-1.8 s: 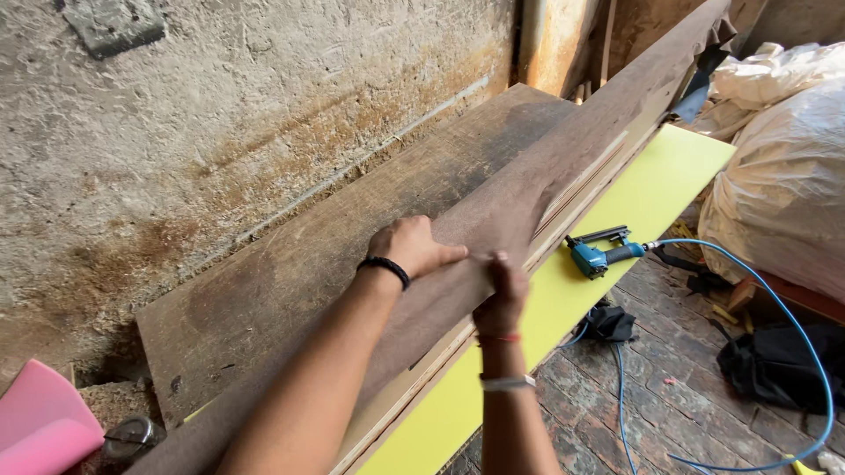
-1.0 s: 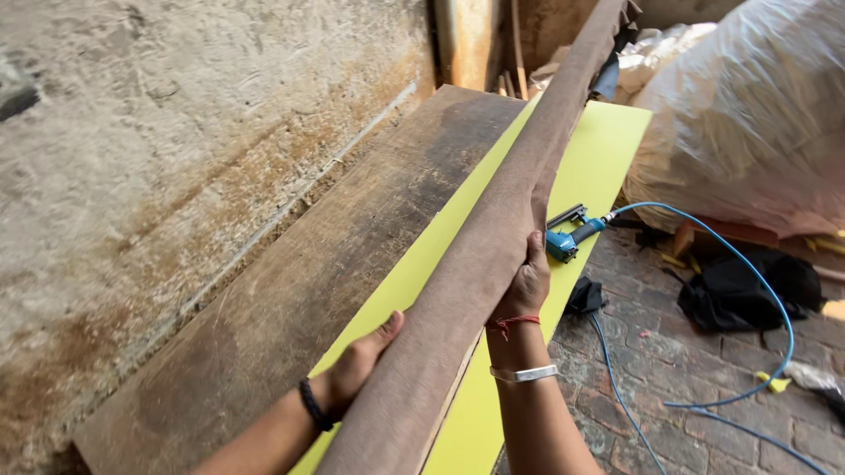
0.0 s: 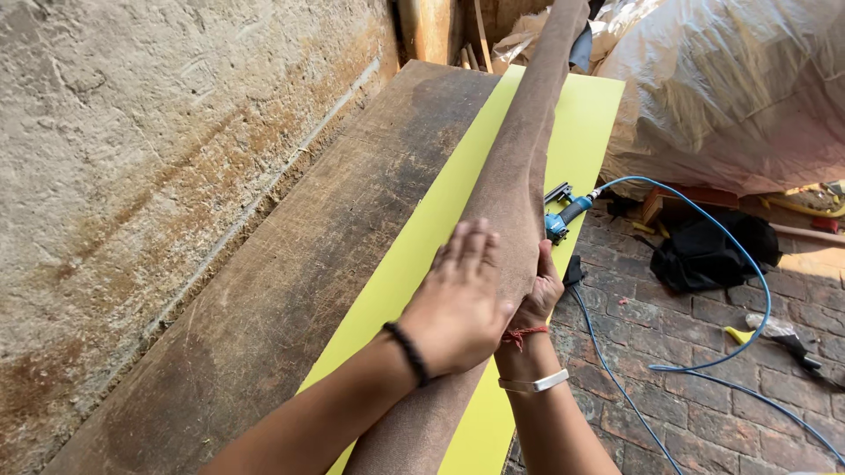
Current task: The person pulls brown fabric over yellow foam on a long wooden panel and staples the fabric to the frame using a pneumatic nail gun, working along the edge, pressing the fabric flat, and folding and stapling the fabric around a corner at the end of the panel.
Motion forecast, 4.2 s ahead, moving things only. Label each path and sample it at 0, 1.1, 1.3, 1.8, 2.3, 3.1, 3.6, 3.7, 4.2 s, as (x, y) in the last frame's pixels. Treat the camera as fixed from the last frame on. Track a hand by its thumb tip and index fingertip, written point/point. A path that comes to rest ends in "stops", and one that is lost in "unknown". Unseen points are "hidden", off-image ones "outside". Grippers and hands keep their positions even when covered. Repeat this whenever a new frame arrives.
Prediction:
blue pneumatic staple gun: (562, 215) (562, 215) (562, 215) (562, 215) (537, 211) (487, 203) (463, 238) (459, 243) (467, 253)
long padded wooden panel: (499, 251) (481, 261) (470, 256) (464, 230) (440, 232) (438, 237) (433, 248) (430, 250) (428, 240)
brown upholstery fabric: (499, 218) (463, 244) (447, 227) (433, 176) (402, 189) (406, 177) (400, 184) stops
left hand: (498, 293)/(482, 233) (494, 198)/(485, 142) (460, 252)/(441, 167) (404, 268)/(397, 176) (388, 264)/(377, 178) (395, 258)/(396, 161) (372, 235)/(397, 158) (369, 232)/(394, 158) (374, 250)/(385, 165)
right hand: (550, 240)/(513, 222) (486, 243)/(468, 263) (464, 239)/(446, 263) (454, 255)/(456, 260) (542, 255)/(513, 206) (466, 222)/(461, 212) (450, 258)/(447, 247) (447, 264)/(445, 253) (461, 274)/(467, 279)

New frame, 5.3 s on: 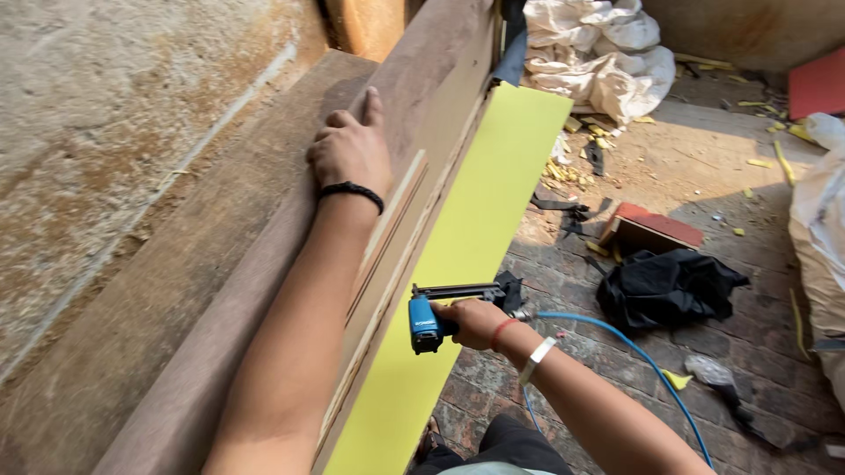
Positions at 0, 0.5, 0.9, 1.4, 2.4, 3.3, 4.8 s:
blue pneumatic staple gun: (446, 315) (437, 283) (423, 272) (423, 272) (413, 273) (324, 374) (324, 374)
long padded wooden panel: (323, 284) (321, 281) (237, 338) (224, 346) (203, 318) (194, 342) (247, 362)
brown upholstery fabric: (284, 251) (282, 241) (241, 262) (205, 290) (152, 307) (115, 347) (242, 361)
left hand: (364, 142)/(366, 91) (361, 164)/(324, 100) (254, 305)/(167, 291) (199, 351)/(118, 328) (167, 290)/(88, 328) outside (253, 272)/(259, 208)
right hand: (457, 333)/(427, 304) (450, 286)/(428, 287) (319, 189)/(278, 145) (292, 206)/(255, 170) (430, 302)/(401, 278) (221, 421)/(213, 407) (276, 380)/(240, 367)

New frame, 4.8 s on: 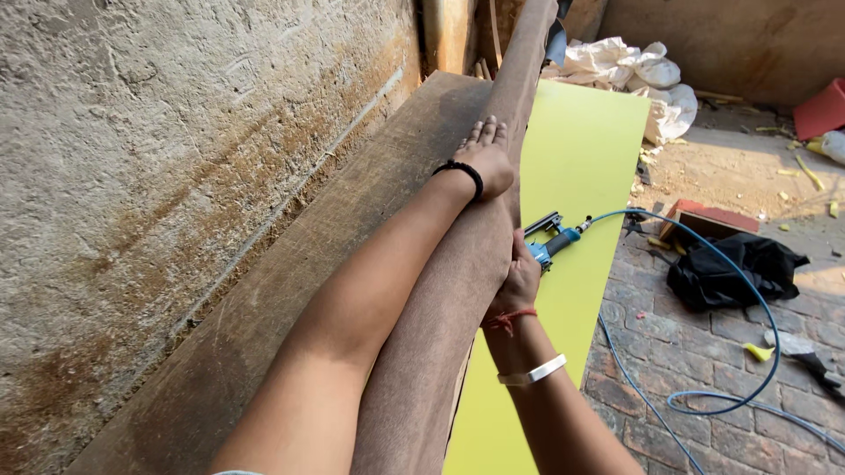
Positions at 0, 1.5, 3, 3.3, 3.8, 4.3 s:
blue pneumatic staple gun: (547, 243) (547, 243) (498, 245) (484, 215) (465, 249) (463, 273)
long padded wooden panel: (482, 231) (462, 233) (464, 205) stops
brown upholstery fabric: (478, 231) (444, 226) (426, 178) (423, 179) (424, 179) (427, 185)
left hand: (497, 159)/(495, 120) (450, 267)/(431, 188) (400, 280)/(399, 187) (401, 275)/(402, 183) (391, 273)/(402, 185) (384, 272)/(400, 191)
right hand: (518, 232)/(489, 224) (468, 250)/(448, 276) (488, 266)/(482, 254) (471, 241)/(464, 226) (461, 275)/(455, 263) (465, 295)/(466, 293)

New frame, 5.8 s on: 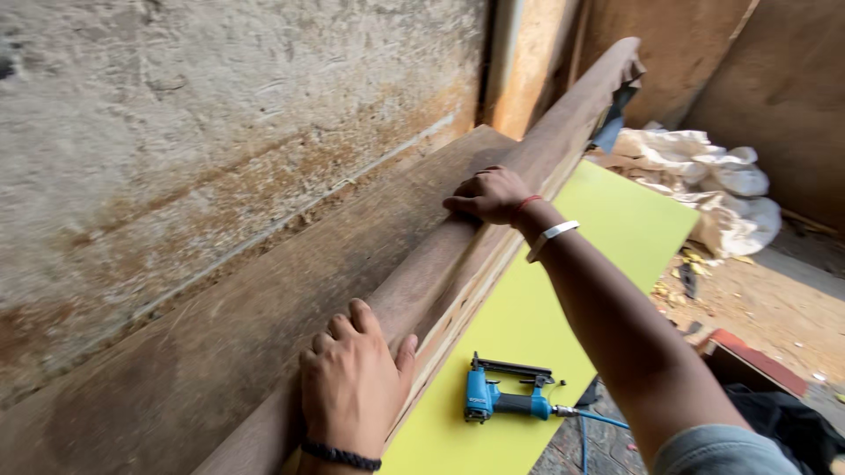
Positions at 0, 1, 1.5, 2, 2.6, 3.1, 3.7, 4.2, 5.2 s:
blue pneumatic staple gun: (502, 393) (502, 393) (502, 393) (502, 393) (478, 385) outside stops
long padded wooden panel: (429, 303) (444, 277) (418, 294) (381, 325) (390, 321) (367, 360) (333, 393) (340, 449) (395, 380)
brown upholstery fabric: (422, 277) (447, 251) (400, 255) (311, 326) (326, 316) (290, 358) (251, 396) (299, 418) (383, 376)
left hand: (412, 338)/(355, 307) (474, 273)/(435, 237) (433, 249)/(394, 214) (151, 391)/(130, 430) (174, 389)/(155, 426) (87, 463)/outside (150, 462)/outside outside/(162, 473) (300, 402)/(349, 388)
right hand: (449, 202)/(463, 205) (458, 214)/(460, 215) (420, 193)/(422, 194) (405, 215)/(397, 199) (467, 402)/(454, 368) outside/(332, 462) outside outside (429, 400)/(409, 364)

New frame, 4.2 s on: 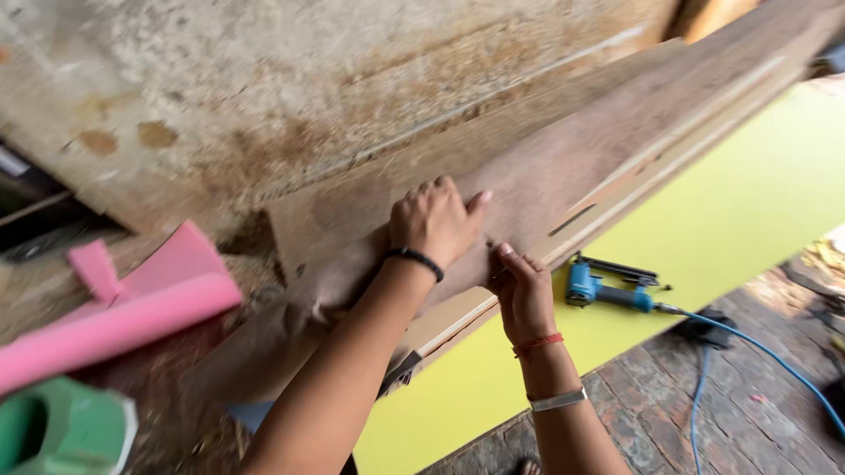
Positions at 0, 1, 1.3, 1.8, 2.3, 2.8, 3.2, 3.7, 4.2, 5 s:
blue pneumatic staple gun: (605, 286) (605, 286) (605, 286) (605, 286) (605, 286) (605, 286) (605, 286) (605, 286) (603, 278) (591, 212)
long padded wooden panel: (574, 198) (609, 181) (622, 182) (592, 184) (599, 185) (607, 193) (595, 188) (585, 168) (598, 160) (603, 156)
brown upholstery fabric: (548, 172) (598, 176) (606, 182) (566, 173) (581, 168) (593, 178) (581, 167) (560, 137) (561, 128) (572, 125)
left hand: (489, 195)/(445, 195) (541, 171)/(558, 190) (656, 145)/(654, 112) (512, 166)/(517, 167) (559, 187)/(572, 137) (688, 105)/(707, 72) (576, 178)/(585, 130) (498, 207)/(527, 127) (483, 205)/(518, 127) (484, 194)/(530, 130)
right hand: (513, 239)/(500, 247) (634, 201)/(615, 178) (632, 219)/(611, 193) (597, 203)/(575, 179) (578, 219)/(551, 217) (575, 231)/(546, 232) (568, 224)/(541, 229) (521, 189)/(500, 213) (585, 320)/(589, 267) (547, 238)/(549, 224)

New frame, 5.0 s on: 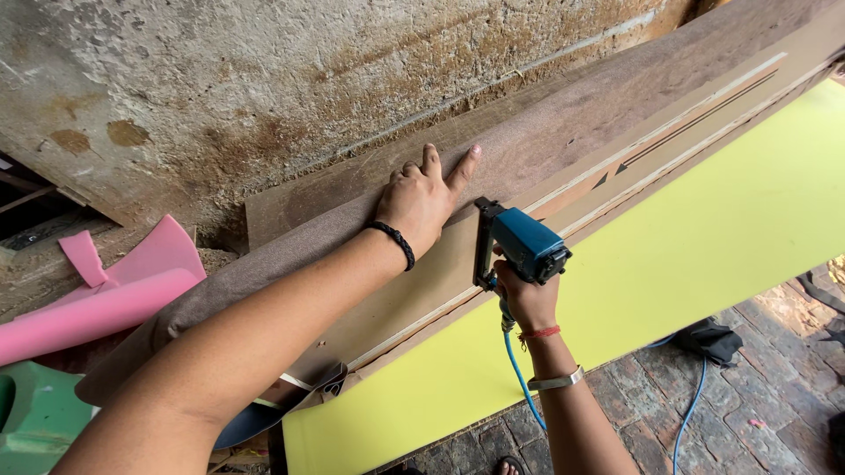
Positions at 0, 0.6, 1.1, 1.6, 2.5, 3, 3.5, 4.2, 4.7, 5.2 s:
blue pneumatic staple gun: (518, 248) (555, 259) (560, 234) (553, 272) (550, 322) (550, 322) (550, 322) (550, 322) (550, 322) (564, 314)
long padded wooden panel: (554, 178) (569, 185) (577, 184) (568, 187) (464, 232) stops
brown upholstery fabric: (522, 142) (538, 151) (546, 147) (535, 154) (386, 220) (332, 250) (281, 243) (368, 240) (354, 252) (381, 212)
left hand: (429, 212)/(473, 147) (460, 221)/(477, 147) (498, 172)/(515, 128) (474, 183)/(473, 137) (226, 238)/(267, 240) (316, 370)/(288, 335) (110, 287)/(119, 276) (313, 362)/(324, 352) (321, 344)/(324, 332) (294, 345)/(293, 336)
right hand: (494, 262)/(498, 247) (526, 270)/(532, 253) (533, 245)/(535, 235) (534, 282)/(544, 278) (307, 338)/(297, 309) (315, 279)/(316, 300) (288, 318)/(273, 308) (364, 269)/(359, 248) (441, 275)/(435, 273) (545, 333)/(571, 289)

